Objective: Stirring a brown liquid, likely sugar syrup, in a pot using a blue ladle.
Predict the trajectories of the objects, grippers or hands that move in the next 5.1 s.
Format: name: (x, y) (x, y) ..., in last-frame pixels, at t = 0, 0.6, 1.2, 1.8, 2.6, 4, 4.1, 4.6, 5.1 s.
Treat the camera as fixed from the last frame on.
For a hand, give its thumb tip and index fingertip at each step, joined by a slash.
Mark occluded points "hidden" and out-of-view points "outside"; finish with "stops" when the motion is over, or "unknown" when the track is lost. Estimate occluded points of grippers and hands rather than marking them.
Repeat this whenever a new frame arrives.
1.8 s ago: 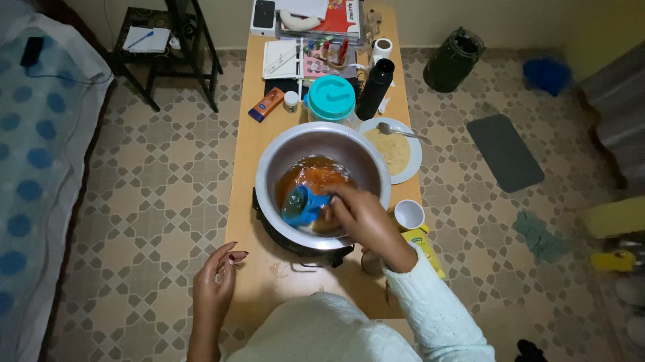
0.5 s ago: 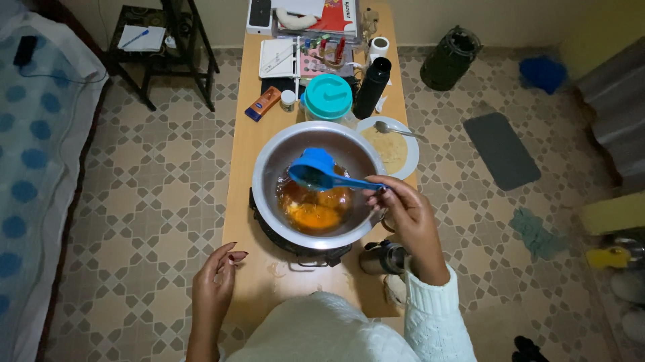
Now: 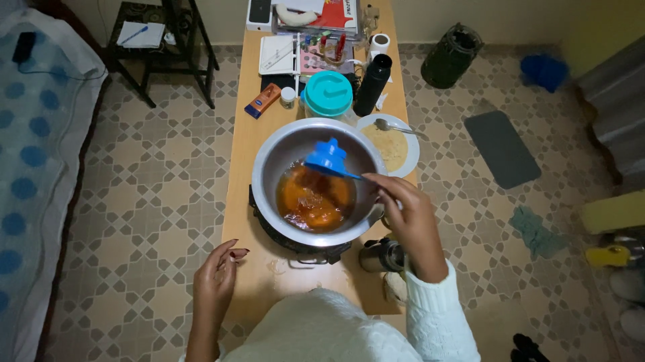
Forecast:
blue plastic strainer ladle: (330, 161) (301, 200) (320, 165) (319, 197) (336, 179) (324, 175) (321, 177) (320, 183) (311, 182)
right hand: (381, 194)/(369, 174) (335, 214)/(324, 201) (335, 196)/(324, 179) (357, 209)/(345, 198) (372, 192)/(366, 178) (397, 192)/(388, 182) (390, 188)/(381, 179) (343, 188)/(339, 178) (381, 188)/(371, 181)

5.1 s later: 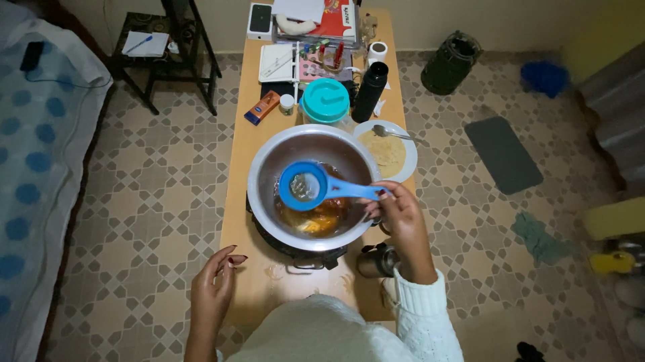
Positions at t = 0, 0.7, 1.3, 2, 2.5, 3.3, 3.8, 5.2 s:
blue plastic strainer ladle: (312, 186) (328, 170) (329, 184) (317, 214) (309, 166) (330, 165) (293, 194) (305, 192)
right hand: (382, 192)/(372, 185) (396, 192)/(385, 181) (370, 193)/(365, 175) (358, 231)/(339, 207) (334, 198)/(316, 176) (359, 198)/(346, 174) (323, 218)/(311, 205) (334, 198)/(327, 186)

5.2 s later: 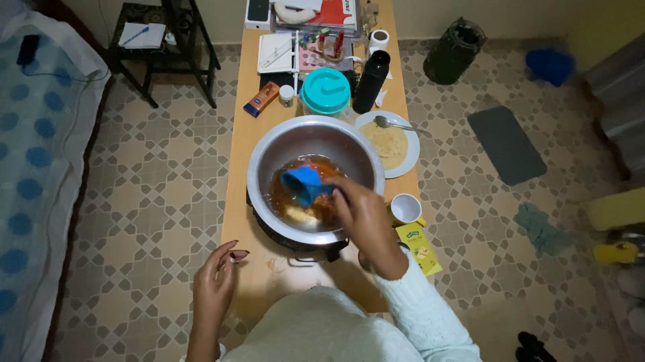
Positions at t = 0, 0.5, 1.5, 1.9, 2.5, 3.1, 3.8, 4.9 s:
blue plastic strainer ladle: (305, 186) (325, 174) (314, 167) (318, 160) (311, 194) (333, 163) (329, 177) (339, 150)
right hand: (335, 193)/(328, 180) (349, 202)/(337, 182) (383, 190)/(372, 181) (387, 192)/(377, 183) (351, 196)/(344, 186) (405, 192)/(398, 183) (382, 236)/(377, 229) (383, 210)/(382, 207)

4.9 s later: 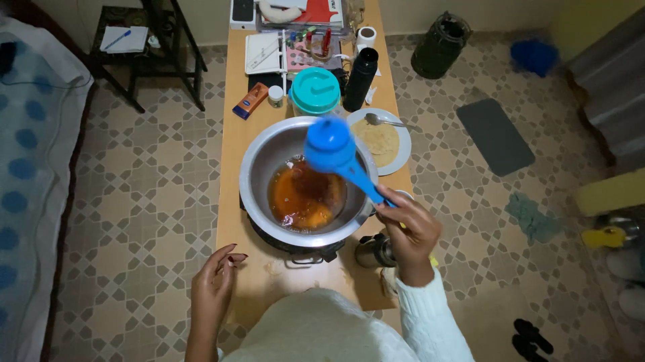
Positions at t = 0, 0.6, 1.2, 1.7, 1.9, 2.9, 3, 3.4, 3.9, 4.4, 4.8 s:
blue plastic strainer ladle: (334, 149) (334, 139) (326, 174) (325, 179) (325, 170) (315, 179) (321, 176) (335, 169) (308, 187) (323, 181) (324, 181)
right hand: (380, 208)/(379, 204) (375, 203)/(369, 191) (399, 194)/(399, 184) (400, 198)/(395, 187) (396, 200)/(384, 190) (388, 202)/(380, 185) (387, 199)/(379, 183) (368, 181)/(364, 166) (379, 186)/(369, 177) (395, 190)/(384, 181) (394, 188)/(382, 179)

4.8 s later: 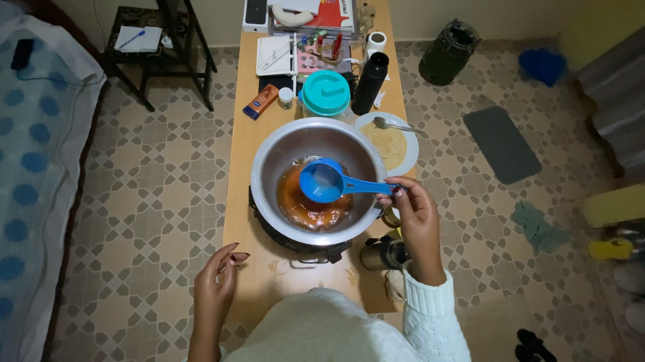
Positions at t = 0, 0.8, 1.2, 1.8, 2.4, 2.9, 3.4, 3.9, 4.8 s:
blue plastic strainer ladle: (330, 181) (320, 194) (326, 185) (336, 181) (318, 195) (333, 178) (335, 169) (315, 204) (335, 176)
right hand: (398, 190)/(388, 181) (391, 194)/(383, 185) (401, 196)/(391, 186) (382, 192)/(375, 183) (380, 191)/(372, 182) (407, 193)/(399, 183) (365, 189)/(356, 167) (352, 221)/(335, 205) (359, 199)/(349, 192)

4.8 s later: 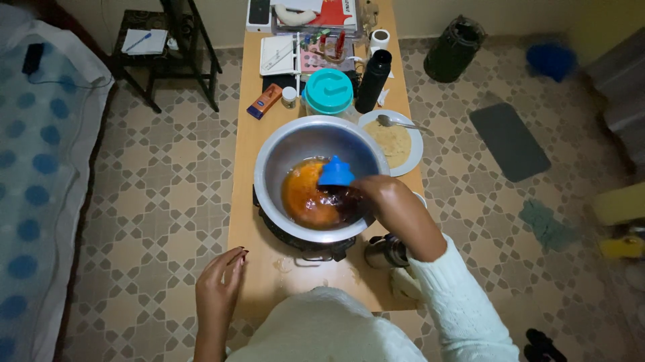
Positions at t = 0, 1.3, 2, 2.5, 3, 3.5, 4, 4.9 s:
blue plastic strainer ladle: (337, 174) (342, 179) (327, 160) (305, 173) (323, 204) (329, 157) (321, 181) (337, 163)
left hand: (241, 261)/(240, 251) (228, 267)/(225, 251) (221, 272)/(218, 254) (232, 273)/(231, 257) (249, 275)/(245, 259) (250, 277)/(246, 261) (245, 264)/(242, 248) (239, 260)/(236, 246)
right hand: (361, 198)/(352, 190) (360, 195)/(354, 186) (362, 168)/(358, 155) (337, 195)/(327, 179) (359, 192)/(349, 185) (363, 178)/(354, 161) (349, 207)/(336, 194) (368, 192)/(355, 174)

